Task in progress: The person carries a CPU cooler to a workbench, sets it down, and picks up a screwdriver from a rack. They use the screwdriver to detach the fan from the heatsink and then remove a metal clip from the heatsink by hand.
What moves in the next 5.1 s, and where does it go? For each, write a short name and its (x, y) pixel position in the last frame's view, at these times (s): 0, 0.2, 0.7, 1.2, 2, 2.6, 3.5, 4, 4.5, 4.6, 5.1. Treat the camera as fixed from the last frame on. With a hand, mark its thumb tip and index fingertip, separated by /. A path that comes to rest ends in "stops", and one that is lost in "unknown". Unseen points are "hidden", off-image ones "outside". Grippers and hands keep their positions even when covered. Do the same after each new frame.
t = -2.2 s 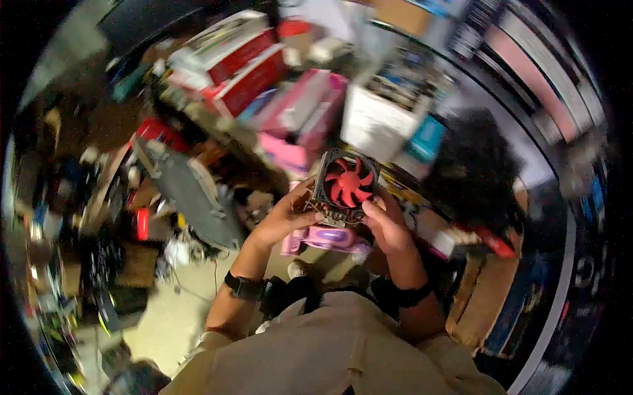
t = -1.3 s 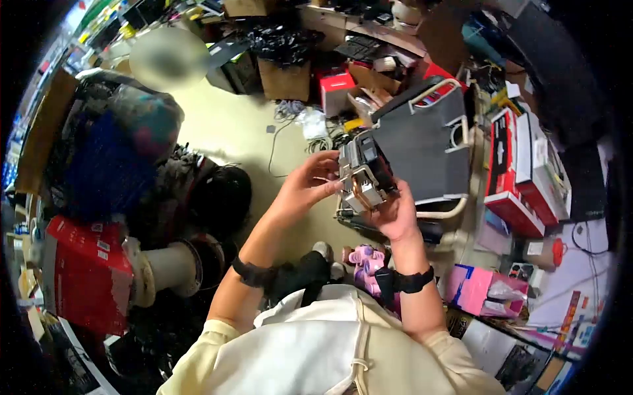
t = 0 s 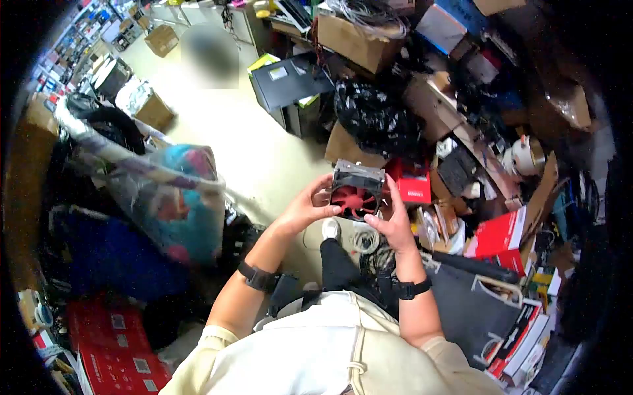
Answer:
CPU cooler with red fan: (357, 192) (347, 134) (256, 54) (175, 40) (141, 33) (129, 27) (113, 27) (113, 24) (108, 25) stops
left hand: (339, 211)/(334, 176) (333, 158)/(329, 120) (243, 78)/(238, 51) (170, 55)/(161, 41) (139, 36)/(132, 37) (128, 28)/(123, 30) (113, 27)/(110, 30) (113, 24)/(111, 26) (108, 25)/(105, 27) stops
right hand: (365, 218)/(383, 174) (361, 160)/(373, 112) (276, 54)/(268, 39) (191, 38)/(179, 26) (146, 28)/(146, 32) (132, 22)/(132, 27) (115, 23)/(115, 27) (116, 19)/(116, 24) (111, 21)/(110, 25) stops

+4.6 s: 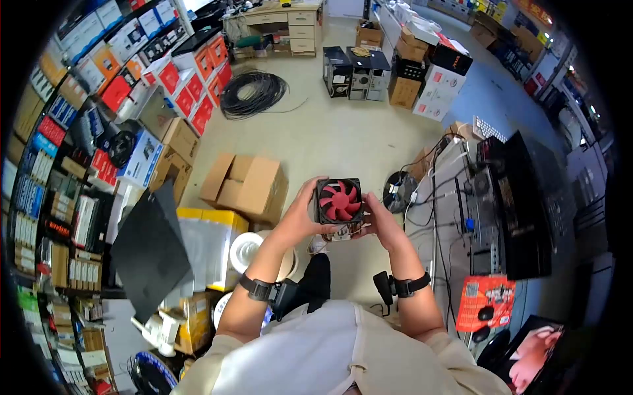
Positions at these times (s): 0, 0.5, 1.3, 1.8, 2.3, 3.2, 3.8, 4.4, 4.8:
CPU cooler with red fan: (340, 206) (339, 72) (283, 16) (286, 4) outside (277, 1) (277, 4) (278, 1) outside
left hand: (334, 231)/(323, 179) (337, 76)/(329, 61) (285, 18)/(274, 18) (286, 4)/(281, 4) outside (276, 3)/(275, 1) (276, 5)/(274, 4) (277, 3)/(275, 0) (279, 0)/outside
right hand: (369, 193)/(351, 198) (364, 62)/(353, 75) (289, 10)/(289, 17) (290, 2)/(292, 5) outside outside/(281, 1) (282, 6)/(286, 1) (289, 3)/(292, 4) outside/(285, 1)

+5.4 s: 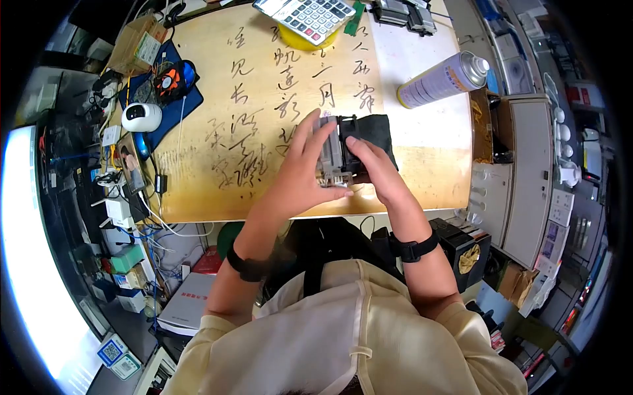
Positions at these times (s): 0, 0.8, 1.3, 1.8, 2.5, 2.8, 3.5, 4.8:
CPU cooler with red fan: (338, 151) (347, 137) (353, 139) (360, 143) (355, 144) (361, 146) (362, 147) (364, 166)
left hand: (348, 194)/(334, 125) (351, 169)/(334, 133) (356, 172)/(339, 138) (361, 180)/(346, 145) (349, 170)/(328, 136) (352, 175)/(334, 141) (357, 185)/(337, 146) (356, 198)/(355, 123)
right hand: (351, 136)/(341, 144) (361, 131)/(340, 138) (365, 136)/(345, 142) (372, 143)/(351, 147) (385, 153)/(373, 143) (379, 165)/(376, 146) (377, 175)/(376, 138) (381, 212)/(389, 200)

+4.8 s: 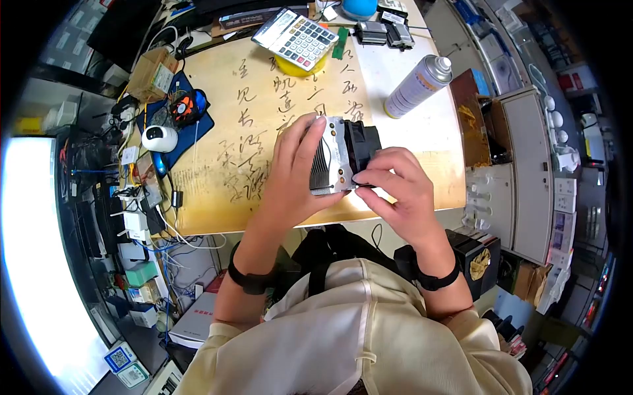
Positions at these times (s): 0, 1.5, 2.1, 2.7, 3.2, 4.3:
CPU cooler with red fan: (339, 154) (341, 167) (336, 167) (335, 176) (339, 201) (344, 196)
left hand: (341, 187)/(324, 120) (341, 198)/(333, 126) (339, 196)/(322, 126) (340, 201)/(319, 132) (344, 202)/(335, 148) (349, 215)/(333, 145)
right hand: (359, 191)/(361, 178) (361, 187)/(365, 182) (357, 180)/(363, 176) (358, 186)/(357, 177) (362, 187)/(362, 178) (363, 199)/(367, 192)

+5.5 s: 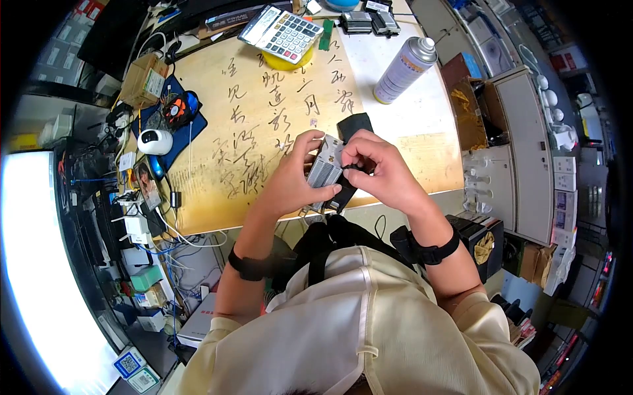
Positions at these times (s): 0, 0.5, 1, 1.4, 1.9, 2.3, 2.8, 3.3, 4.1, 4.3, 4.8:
CPU cooler with red fan: (330, 172) (332, 171) (328, 165) (312, 151) (309, 143) (303, 137) (293, 129) (293, 126) (293, 126) (291, 126) (283, 124)
left hand: (335, 190)/(321, 133) (337, 192)/(317, 136) (337, 188)/(311, 124) (308, 139)/(289, 110) (299, 124)/(296, 115) (281, 116)/(306, 113) (255, 112)/(292, 104) (255, 112)/(290, 103) (257, 114)/(287, 104) stops
right hand: (348, 175)/(350, 166) (349, 180)/(352, 171) (351, 179)/(346, 165) (347, 147)/(353, 124) (339, 136)/(344, 119) (331, 146)/(343, 120) (327, 155)/(335, 132) (328, 150)/(335, 134) (324, 155)/(332, 145) (325, 153)/(329, 138) (314, 151)/(327, 149)

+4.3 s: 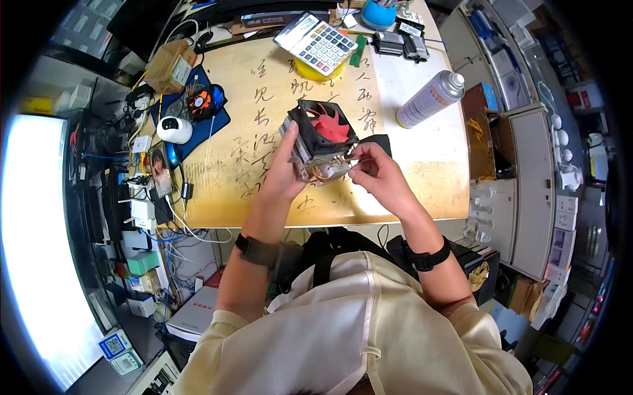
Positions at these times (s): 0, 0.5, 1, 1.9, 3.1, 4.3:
CPU cooler with red fan: (321, 140) (314, 137) (317, 140) (323, 141) (315, 141) (301, 161)
left hand: (291, 122)/(317, 117) (291, 122)/(315, 119) (291, 123)/(315, 117) (285, 139)/(303, 116) (275, 134)/(304, 125) (281, 169)/(285, 161)
right hand: (350, 171)/(355, 157) (341, 169)/(352, 168) (342, 171)/(349, 168) (349, 174)/(358, 152) (355, 165)/(355, 152) (324, 182)/(327, 165)

